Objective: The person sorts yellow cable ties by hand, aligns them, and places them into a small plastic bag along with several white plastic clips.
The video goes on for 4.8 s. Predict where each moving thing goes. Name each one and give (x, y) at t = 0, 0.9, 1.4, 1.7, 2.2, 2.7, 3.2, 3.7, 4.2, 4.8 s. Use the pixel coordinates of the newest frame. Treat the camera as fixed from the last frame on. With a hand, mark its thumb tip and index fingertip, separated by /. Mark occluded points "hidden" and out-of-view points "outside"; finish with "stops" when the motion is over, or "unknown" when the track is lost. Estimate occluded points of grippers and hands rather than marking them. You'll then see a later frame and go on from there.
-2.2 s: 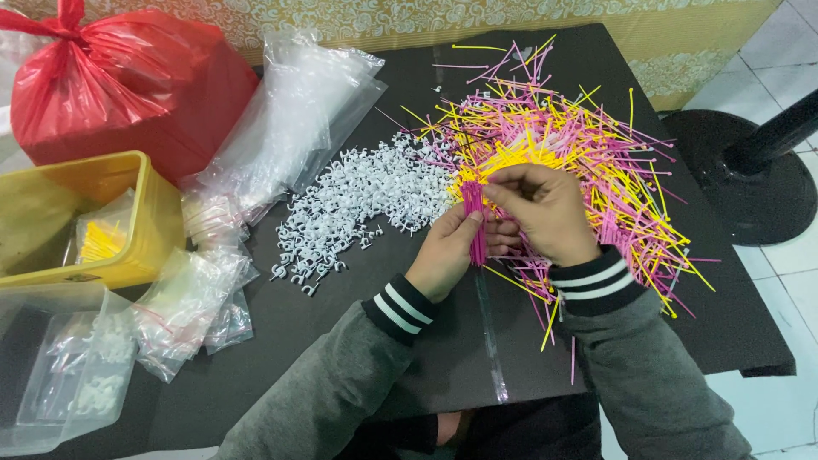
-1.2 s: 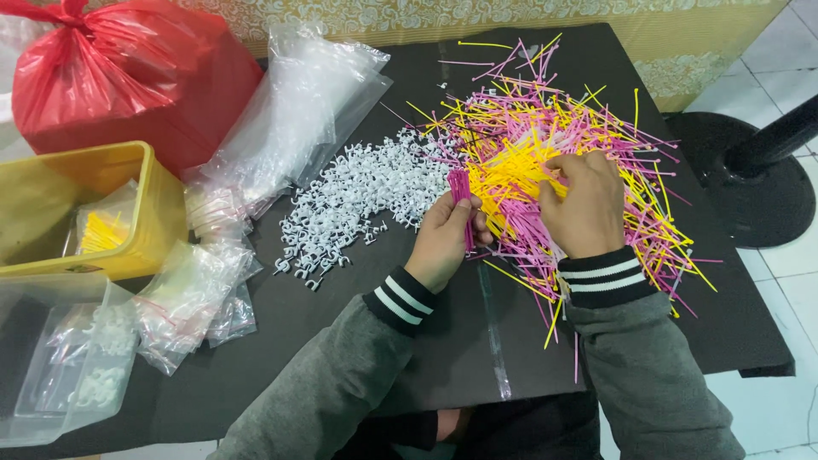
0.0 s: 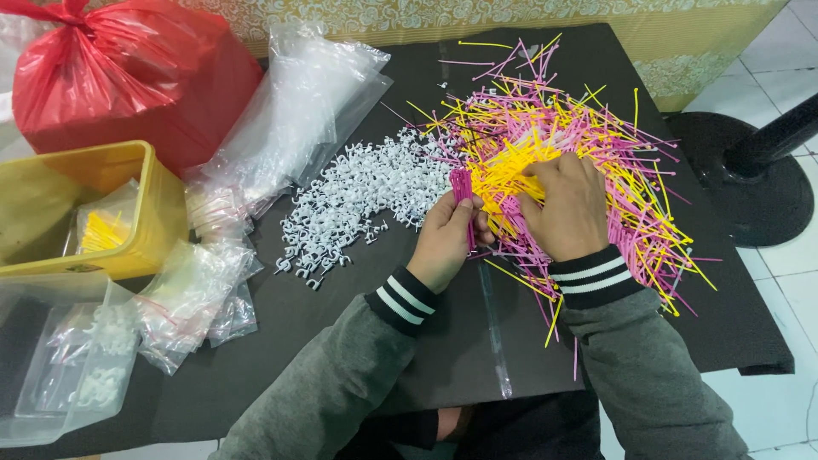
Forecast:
left hand: (468, 201)/(480, 204) (469, 200)/(482, 204) (471, 200)/(484, 204) (470, 200)/(483, 205) (471, 199)/(484, 203) (471, 200)/(483, 204) (470, 198)/(485, 202) (477, 197)/(498, 194) (463, 194)/(475, 200) (466, 193)/(479, 197)
right hand: (520, 195)/(529, 182) (537, 192)/(530, 192) (520, 198)/(526, 190) (521, 200)/(526, 192) (528, 198)/(534, 195) (532, 187)/(543, 185) (549, 163)/(555, 162) (493, 194)/(490, 194) (518, 211)/(521, 201) (509, 201)/(512, 193)

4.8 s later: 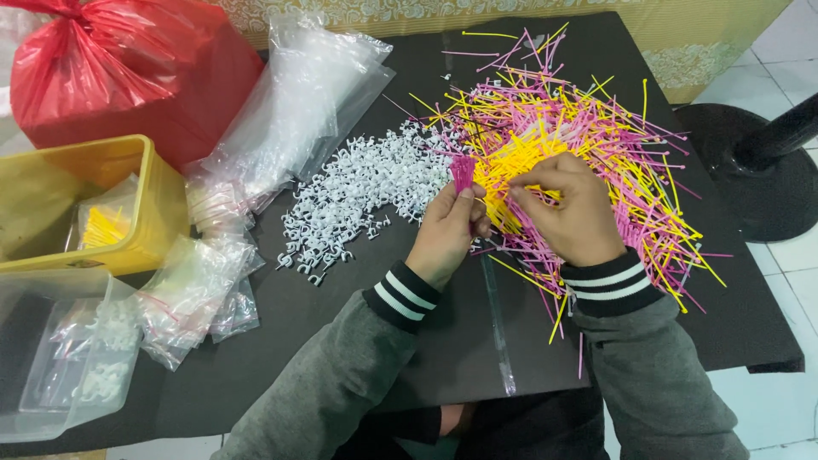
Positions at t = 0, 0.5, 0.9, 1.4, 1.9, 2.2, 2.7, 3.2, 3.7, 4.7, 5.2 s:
bundle of magenta cable ties: (465, 195) (486, 214) (473, 209) (478, 209) (464, 202) (463, 204) (466, 203) (481, 215) (494, 231) (448, 211) (459, 215)
left hand: (469, 190)/(482, 194) (489, 200)/(509, 202) (481, 195)/(490, 198) (480, 193)/(492, 195) (469, 190)/(477, 192) (467, 192)/(476, 195) (471, 192)/(481, 195) (484, 201)/(496, 204) (496, 218)/(515, 220) (450, 199)/(463, 200) (465, 208)/(477, 209)
right hand: (512, 198)/(515, 190) (499, 195)/(497, 192) (512, 192)/(512, 188) (489, 273)/(504, 163) (537, 256)/(552, 240) (530, 248)/(543, 236) (549, 230)/(556, 224) (579, 235)/(587, 232) (504, 268)/(507, 262) (524, 256)/(534, 239) (527, 243)/(537, 237)

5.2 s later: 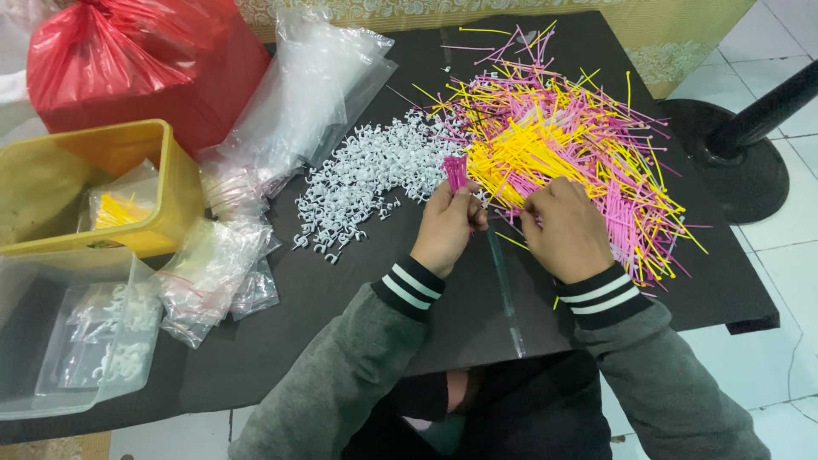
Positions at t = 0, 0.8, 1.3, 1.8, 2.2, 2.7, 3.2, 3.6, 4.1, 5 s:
bundle of magenta cable ties: (459, 193) (476, 201) (457, 185) (447, 184) (448, 184) (448, 186) (455, 187) (473, 208) (471, 198) (455, 188)
left hand: (464, 187)/(475, 188) (481, 195)/(495, 201) (465, 181)/(478, 182) (454, 179)/(465, 180) (454, 178)/(466, 181) (454, 182)/(465, 183) (459, 181)/(473, 182) (476, 197)/(490, 197) (473, 188)/(488, 188) (460, 182)/(475, 183)
right hand: (524, 216)/(532, 210) (538, 184)/(539, 184) (507, 226)/(504, 207) (517, 213)/(517, 204) (557, 196)/(561, 187) (521, 212)/(502, 199) (546, 196)/(542, 182) (492, 217)/(494, 210) (515, 209)/(516, 198) (549, 209)/(552, 200)

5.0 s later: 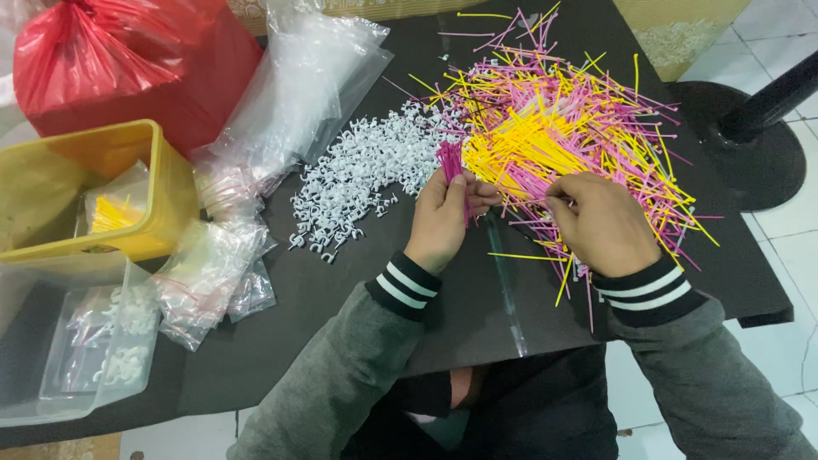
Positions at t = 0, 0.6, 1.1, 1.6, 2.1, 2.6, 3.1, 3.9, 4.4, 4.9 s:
bundle of magenta cable ties: (455, 183) (498, 199) (490, 198) (476, 193) (473, 194) (477, 195) (493, 201) (477, 211) (420, 265) (432, 279)
left hand: (459, 176)/(475, 178) (499, 199)/(503, 204) (499, 199)/(509, 211) (482, 192)/(493, 202) (481, 190)/(492, 196) (485, 195)/(497, 199) (496, 202)/(510, 211) (485, 202)/(504, 200) (421, 260)/(437, 257) (389, 270)/(384, 244)
right hand: (550, 203)/(553, 194) (535, 202)/(536, 193) (565, 175)/(557, 169) (559, 226)/(565, 217) (546, 228)/(554, 228) (561, 197)/(573, 193) (526, 200)/(527, 189) (515, 212)/(516, 168) (425, 287)/(407, 272) (430, 282)/(423, 294)

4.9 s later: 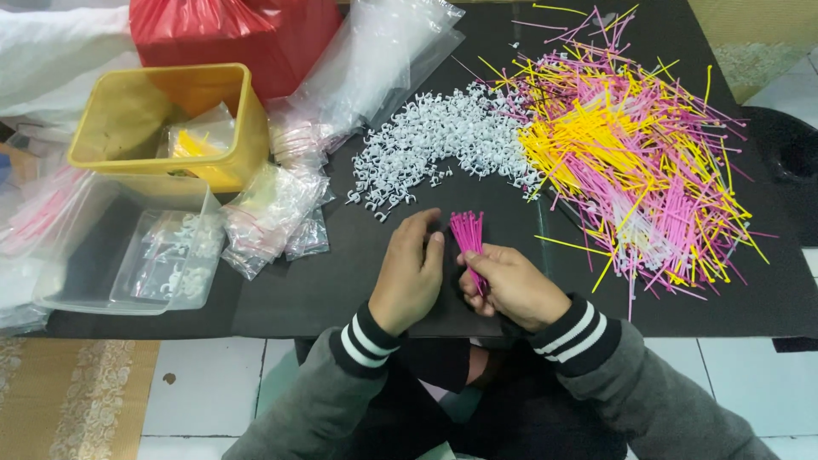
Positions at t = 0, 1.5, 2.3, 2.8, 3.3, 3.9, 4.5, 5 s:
bundle of magenta cable ties: (472, 252) (456, 256) (456, 252) (455, 250) stops
left hand: (437, 232)/(434, 209) (470, 327)/(429, 261) (464, 297)/(425, 218) (462, 286)/(428, 217) (468, 294)/(427, 215) (460, 305)/(407, 220) (476, 297)/(419, 203) (477, 296)/(422, 195)
right hand: (469, 253)/(461, 265) (471, 300)/(474, 269) (477, 300)/(477, 206) (478, 291)/(476, 208) (474, 295)/(477, 209) (480, 286)/(487, 205) (485, 222)/(463, 199) (483, 220)/(459, 202)

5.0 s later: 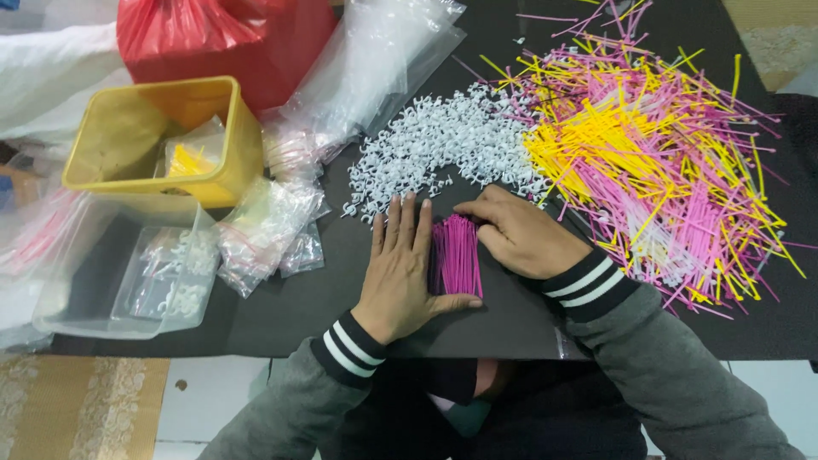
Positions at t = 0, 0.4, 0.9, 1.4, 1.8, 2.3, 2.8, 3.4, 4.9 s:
small clear plastic bag: hidden hidden hidden hidden hidden (392, 50) (386, 46) (457, 88) (434, 104)
left hand: (479, 308)/(420, 203) (480, 311)/(425, 204) (480, 330)/(408, 254) (352, 273)/(317, 232) (352, 137)/(338, 115) (382, 91)/(375, 68) (396, 95)/(374, 113) (480, 142)/(436, 63) (439, 149)/(442, 129)
right hand: (484, 228)/(459, 209) (485, 229)/(462, 207) (489, 227)/(466, 206) (432, 220)/(429, 194) (401, 110)/(409, 83) (400, 73)/(398, 66) (424, 72)/(428, 70) (475, 151)/(490, 150) (472, 158)/(473, 146)

